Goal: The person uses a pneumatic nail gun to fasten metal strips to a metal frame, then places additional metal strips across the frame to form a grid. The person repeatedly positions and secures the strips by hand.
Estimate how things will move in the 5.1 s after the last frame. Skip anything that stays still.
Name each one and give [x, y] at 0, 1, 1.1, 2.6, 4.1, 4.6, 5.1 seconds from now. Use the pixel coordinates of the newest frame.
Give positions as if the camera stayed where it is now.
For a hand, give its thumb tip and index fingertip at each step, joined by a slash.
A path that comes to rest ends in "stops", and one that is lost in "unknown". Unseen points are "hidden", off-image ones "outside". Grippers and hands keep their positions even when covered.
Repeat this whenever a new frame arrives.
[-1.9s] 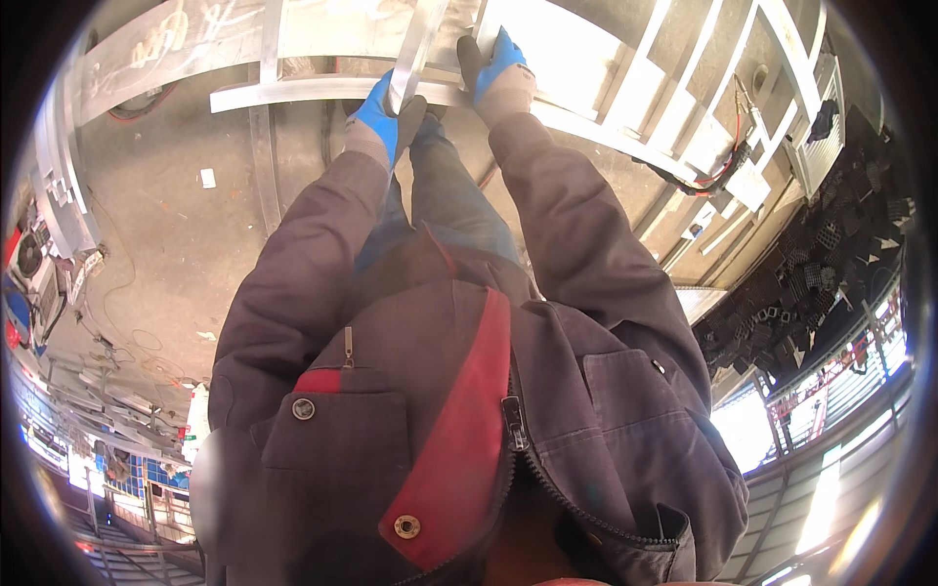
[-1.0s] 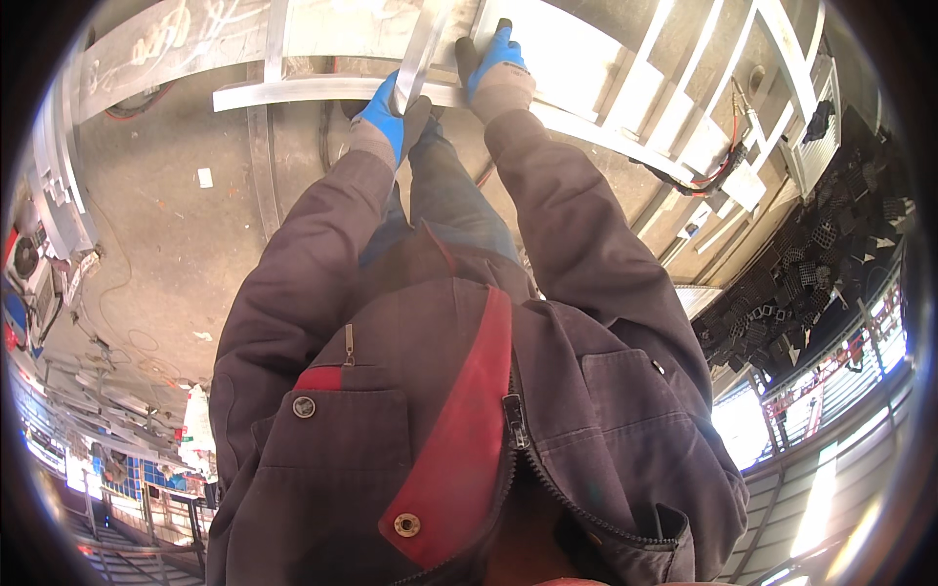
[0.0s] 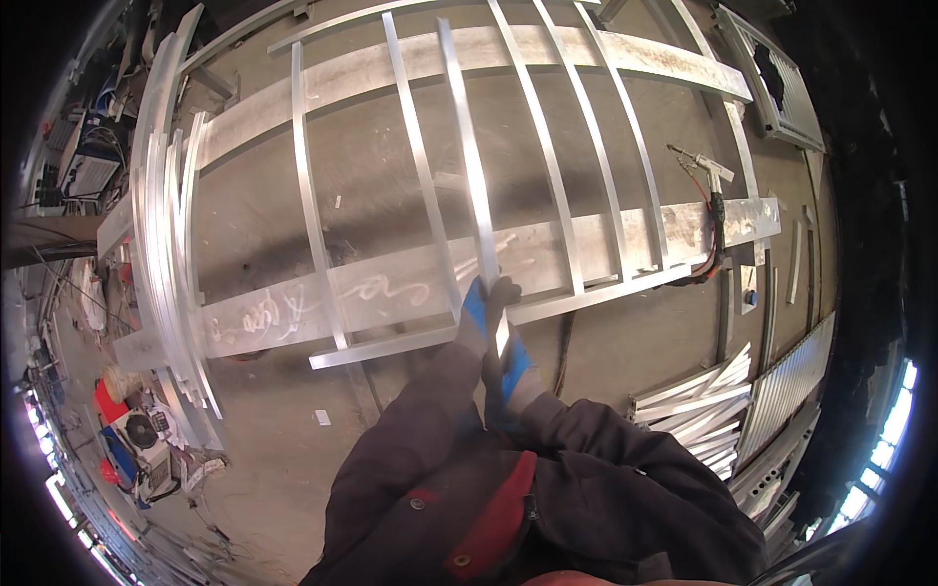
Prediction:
square aluminum strip: [472, 158] [491, 141] [491, 143] [515, 269] [505, 241] [508, 247] [511, 251]
left hand: [506, 282]/[498, 272] [496, 334]/[504, 331] [493, 331]/[502, 329] [519, 322]/[522, 311] [521, 313]/[529, 305] stops
right hand: [482, 354]/[500, 324] [515, 268]/[528, 246] [514, 268]/[529, 246] [508, 266]/[526, 263] [500, 265]/[527, 261] [503, 276]/[525, 260] [506, 286]/[528, 244]

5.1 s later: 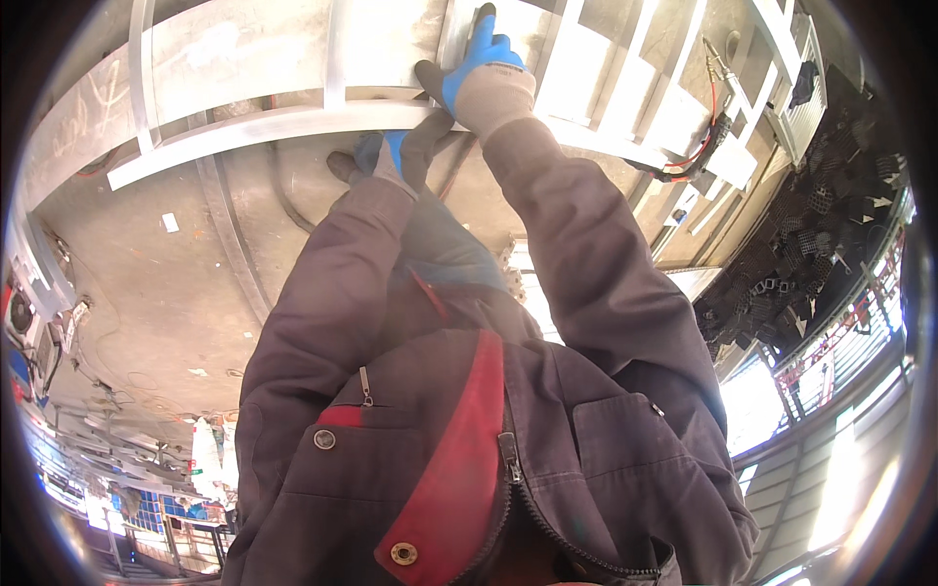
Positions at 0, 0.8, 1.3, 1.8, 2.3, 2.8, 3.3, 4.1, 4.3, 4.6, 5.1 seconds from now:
left hand: [444, 110]/[452, 100] [448, 114]/[450, 100] [445, 117]/[445, 100] [444, 113]/[454, 107] [437, 117]/[450, 112] [442, 121]/[456, 112] [440, 122]/[453, 112] [430, 119]/[443, 116] [429, 118]/[442, 114] [420, 131]/[436, 128] [418, 133]/[427, 126]
right hand: [430, 68]/[489, 22] [430, 64]/[493, 13] [431, 60]/[491, 15] [437, 56]/[481, 29] [462, 119]/[466, 109] [460, 113]/[459, 103] [461, 111]/[461, 103] [450, 115]/[462, 112] [451, 120]/[461, 115] [454, 126]/[460, 117] outside

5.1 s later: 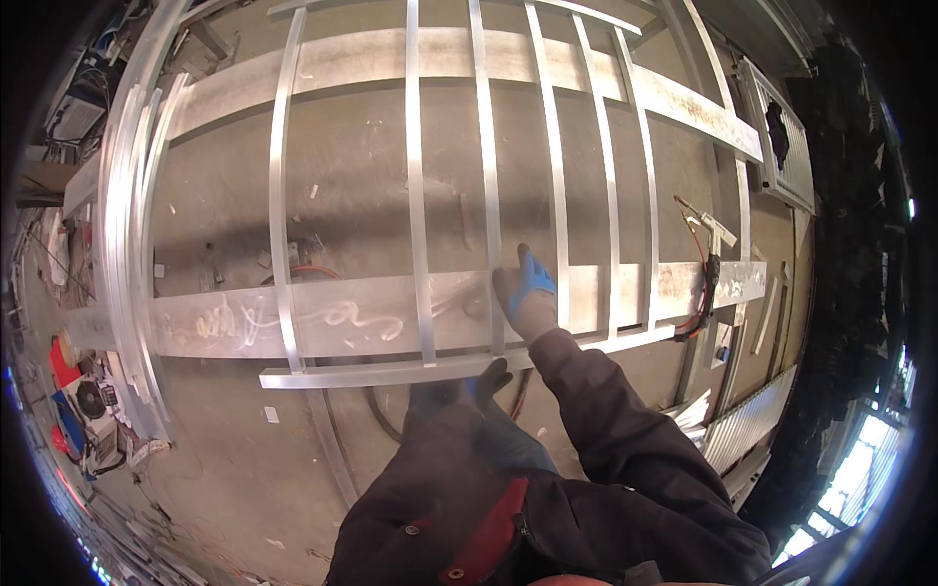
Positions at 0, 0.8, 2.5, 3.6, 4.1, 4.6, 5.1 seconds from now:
square aluminum strip: [488, 154] [489, 146] [449, 173] stops
square aluminum strip: hidden hidden [157, 248] [290, 132] [263, 156] [246, 211] [294, 203]
left hand: [486, 368]/[493, 360] [494, 363]/[507, 357] [181, 388]/[185, 386] [360, 427]/[355, 405] [183, 335]/[231, 301] [204, 460]/[233, 419] [236, 501]/[277, 427]
right hand: [498, 275]/[522, 252] [478, 266]/[505, 250] [448, 436]/[464, 412] [282, 376]/[288, 369] [350, 448]/[356, 437] [367, 471]/[371, 446] [396, 462]/[410, 448]

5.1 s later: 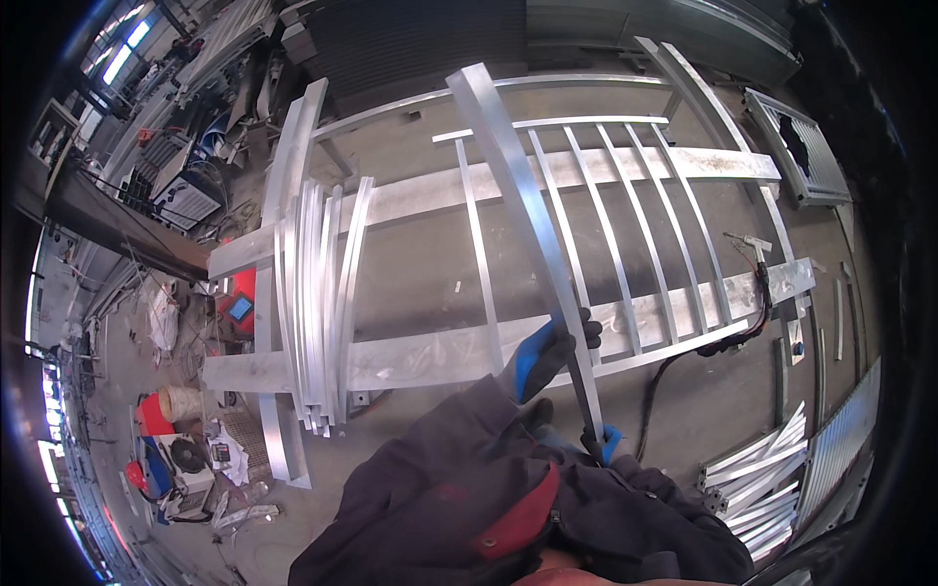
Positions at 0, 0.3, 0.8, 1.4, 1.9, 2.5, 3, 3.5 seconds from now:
square aluminum strip: [545, 246] [550, 254] [549, 257] [547, 261] [537, 263] [522, 275] [541, 254] [545, 270]
left hand: [573, 340]/[583, 313] [590, 338]/[595, 315] [590, 339]/[596, 319] [578, 331]/[585, 314] [558, 306]/[574, 296] [531, 277]/[528, 269] [518, 409]/[524, 401] [527, 397]/[534, 394]
right hand: [581, 438]/[587, 433] [590, 441]/[599, 436] [587, 445]/[596, 438] [581, 451]/[585, 444] [579, 457]/[583, 448] [580, 444]/[589, 428] [562, 369]/[574, 363] [561, 378]/[562, 379]

